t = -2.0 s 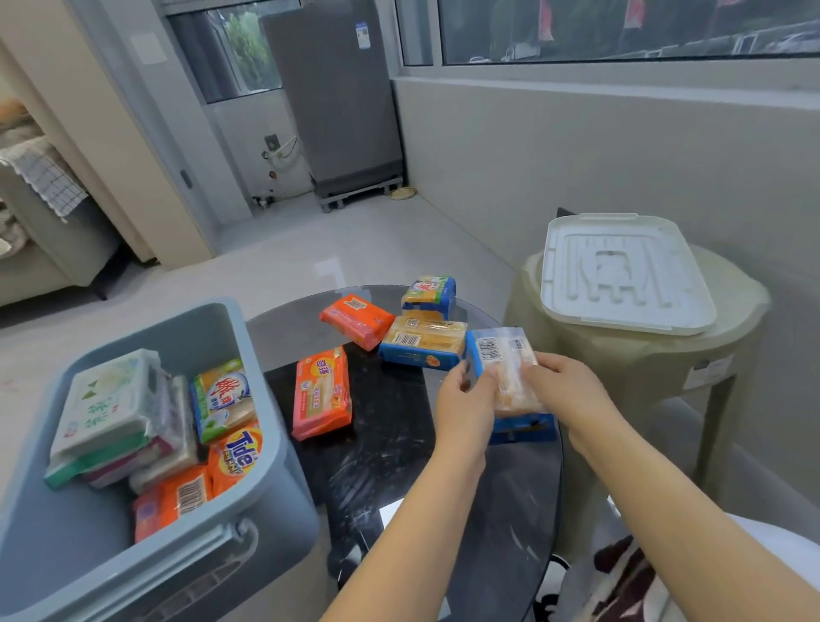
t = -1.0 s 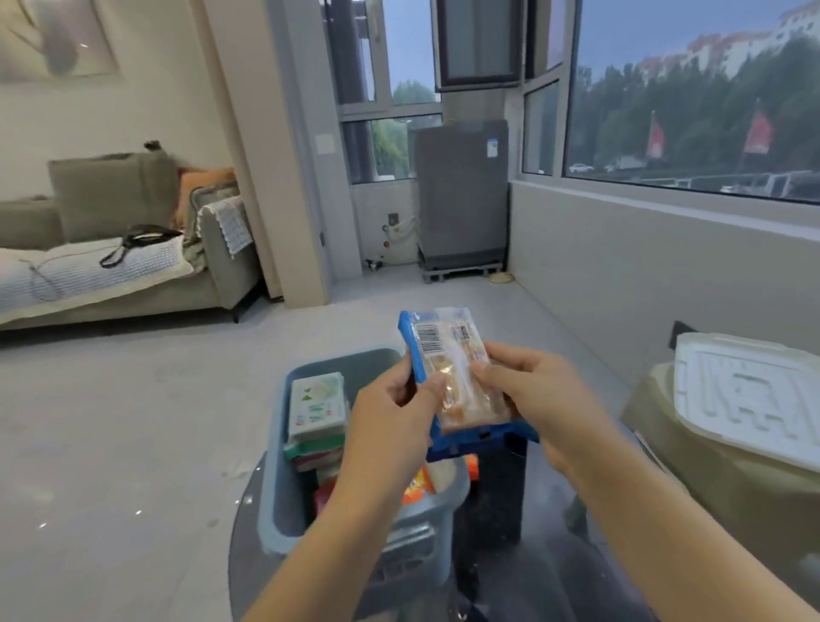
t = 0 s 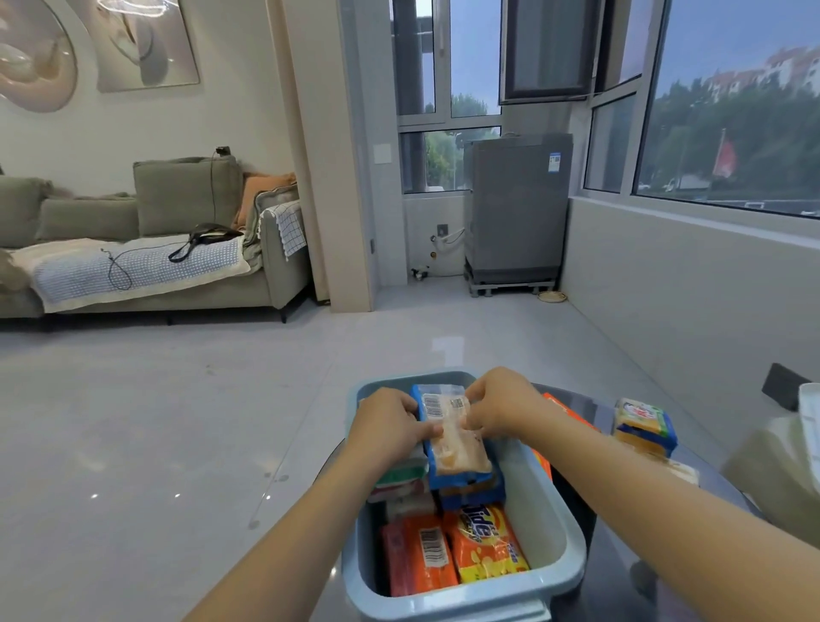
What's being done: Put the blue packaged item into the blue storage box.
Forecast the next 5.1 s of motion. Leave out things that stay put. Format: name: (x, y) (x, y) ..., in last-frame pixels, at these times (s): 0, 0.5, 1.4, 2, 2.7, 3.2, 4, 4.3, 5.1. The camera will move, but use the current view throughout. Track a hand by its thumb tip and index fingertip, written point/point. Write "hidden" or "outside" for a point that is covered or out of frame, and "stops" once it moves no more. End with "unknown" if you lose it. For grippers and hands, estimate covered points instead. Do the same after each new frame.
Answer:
green and yellow soap pack: (644, 425) (644, 425) (644, 425) (644, 425) (644, 425) (648, 426) (637, 458) (638, 466) (704, 492)
yellow soap pack with blue edges: (679, 471) (679, 471) (679, 471) (679, 471) (679, 471) (679, 471) (679, 471) (679, 471) (742, 572)
left hand: (442, 425)/(428, 422) (456, 449)/(428, 407) (469, 444)/(449, 400) (650, 461)/(647, 433) (645, 429)/(624, 408) (649, 421)/(630, 416) (660, 475)/(651, 483) (645, 473)/(627, 479) (705, 483)/(698, 473)
right hand: (461, 420)/(468, 418) (468, 452)/(471, 409) (471, 446)/(472, 412) (655, 447)/(632, 432) (688, 436)/(686, 416) (680, 429)/(666, 436) (687, 447)/(671, 443) (673, 462)/(678, 476) (725, 475)/(726, 508)

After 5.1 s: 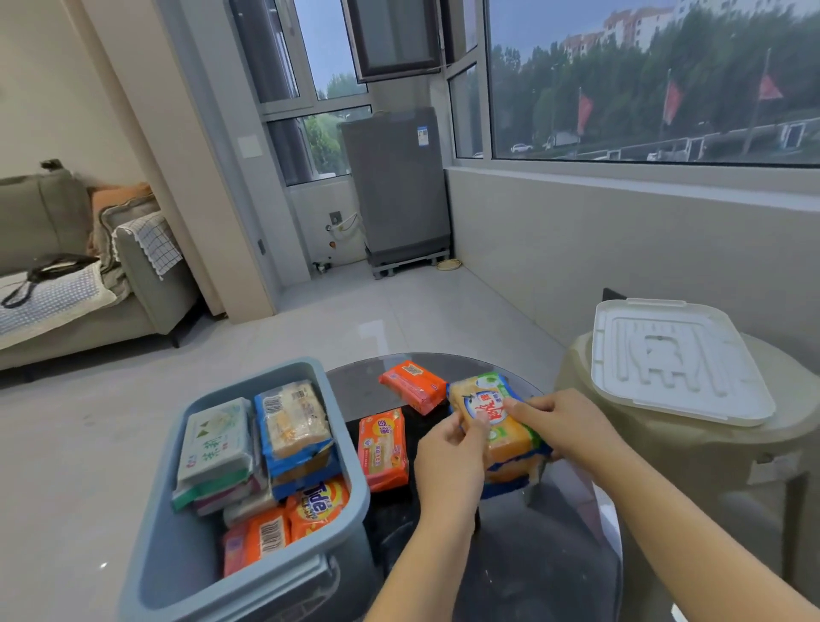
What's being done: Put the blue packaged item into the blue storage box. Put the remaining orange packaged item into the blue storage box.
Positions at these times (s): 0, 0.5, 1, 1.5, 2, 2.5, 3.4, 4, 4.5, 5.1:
green and yellow soap pack: (493, 415) (361, 367) (282, 446) (300, 487) (314, 483) (310, 485) (267, 456) stops
yellow soap pack with blue edges: (510, 472) (370, 443) (290, 515) (344, 500) hidden hidden hidden hidden hidden hidden
orange soap pack with logo: (383, 449) (383, 449) (383, 449) (383, 449) (383, 449) (383, 449) (383, 449) (390, 439) (401, 427) (414, 377)
left hand: (483, 408)/(483, 401) (345, 363)/(331, 345) (253, 440)/(259, 442) (295, 490)/(264, 468) (304, 484)/(285, 485) (284, 469)/(286, 483) (272, 403)/(271, 389) (381, 417)/(373, 399) (386, 426)/(380, 405) (407, 376)/(391, 366)
right hand: (502, 397)/(505, 424) (371, 349)/(370, 361) (266, 427)/(311, 445) (281, 476)/(330, 450) (319, 462)/(318, 414) (333, 446)/(330, 415) (321, 414)/(321, 392) (404, 411)/(393, 407) (405, 420)/(397, 402) (429, 364)/(423, 348)

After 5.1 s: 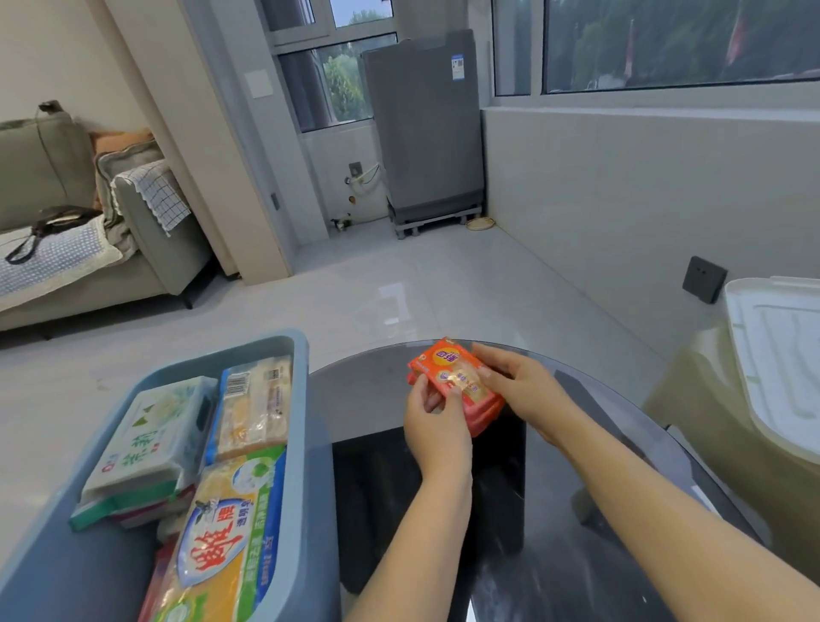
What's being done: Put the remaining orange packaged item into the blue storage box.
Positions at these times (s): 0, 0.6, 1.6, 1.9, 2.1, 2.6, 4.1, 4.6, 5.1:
orange soap pack with logo: (455, 378) (465, 391) outside (69, 554) (116, 542) (131, 564) (280, 437) stops
orange soap pack with barcode: (479, 414) (492, 439) outside outside outside hidden hidden hidden hidden
blue storage box: (186, 494) (186, 494) (186, 494) (186, 494) (186, 494) (186, 494) (333, 529) (354, 528) (369, 533)
left hand: (450, 384)/(426, 367) (455, 397)/(442, 371) outside (6, 549)/(26, 571) (72, 552)/(79, 555) (74, 541)/(71, 505) (220, 512)/(146, 493) (214, 531)/(203, 490) (218, 518)/(209, 489)
right hand: (481, 367)/(471, 343) (482, 379)/(472, 373) outside/(56, 506) (64, 529)/(146, 519) (94, 536)/(172, 506) (121, 544)/(152, 534) (399, 468)/(414, 478) (400, 473)/(410, 479) (433, 478)/(457, 466)

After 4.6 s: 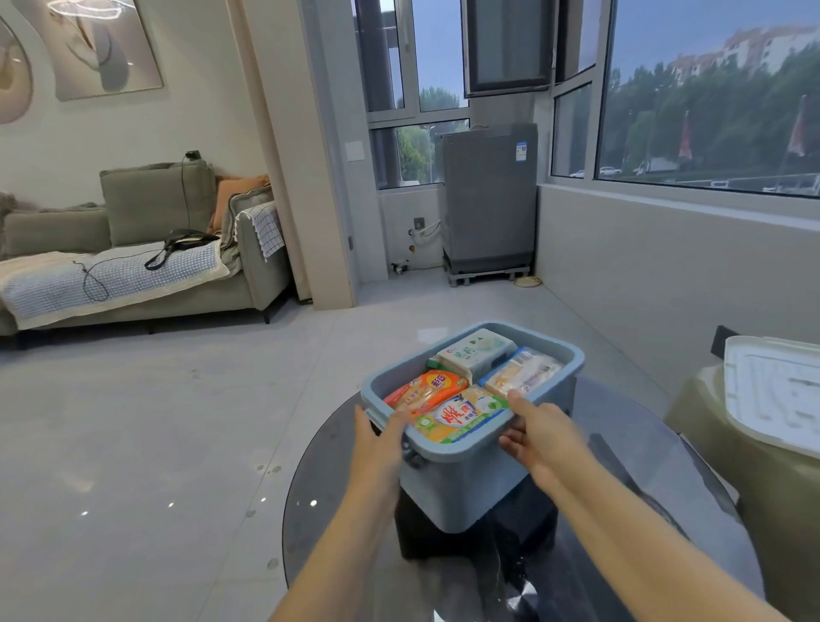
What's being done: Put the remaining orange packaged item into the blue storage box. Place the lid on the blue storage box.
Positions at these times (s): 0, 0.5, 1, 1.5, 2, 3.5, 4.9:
blue storage box: (471, 426) (480, 429) (479, 412) stops
white box lid with handle: (778, 391) (778, 391) (778, 391) (778, 391) outside (571, 278) (480, 357)
left hand: (407, 405)/(389, 394) (400, 407)/(389, 396) (390, 369)/(375, 373) (581, 373)/(573, 351) (739, 412)/(743, 411) (510, 257)/(472, 234) (388, 366)/(395, 369)
right hand: (504, 393)/(505, 403) (524, 396)/(533, 399) (515, 390)/(522, 396) (658, 378)/(654, 393) (789, 427)/(793, 427) (682, 264)/(658, 268) (554, 339)/(552, 328)

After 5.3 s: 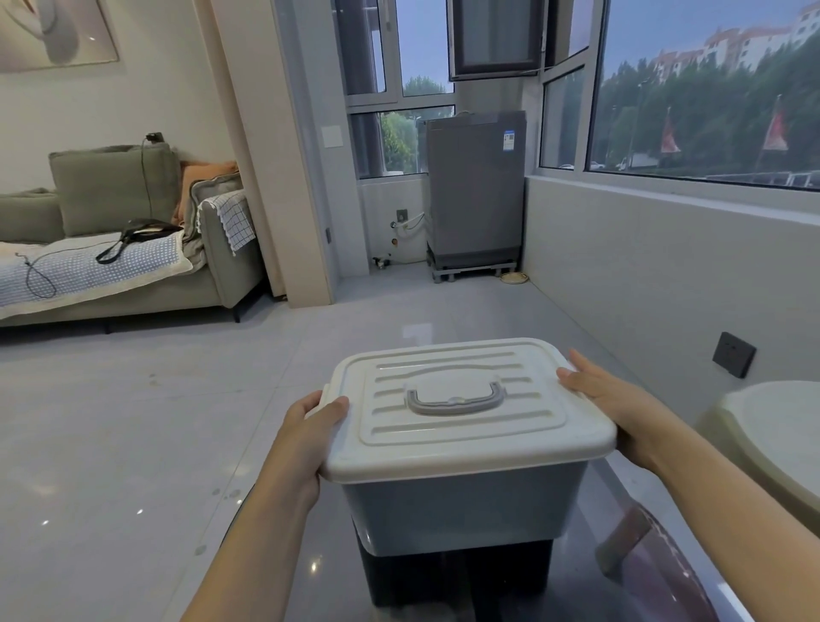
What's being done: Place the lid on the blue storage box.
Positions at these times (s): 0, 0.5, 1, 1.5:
left hand: (344, 400)/(338, 393) (343, 396)/(311, 389) (340, 400)/(344, 408) (336, 399)/(333, 414)
right hand: (557, 371)/(563, 353) (559, 373)/(564, 388) stops

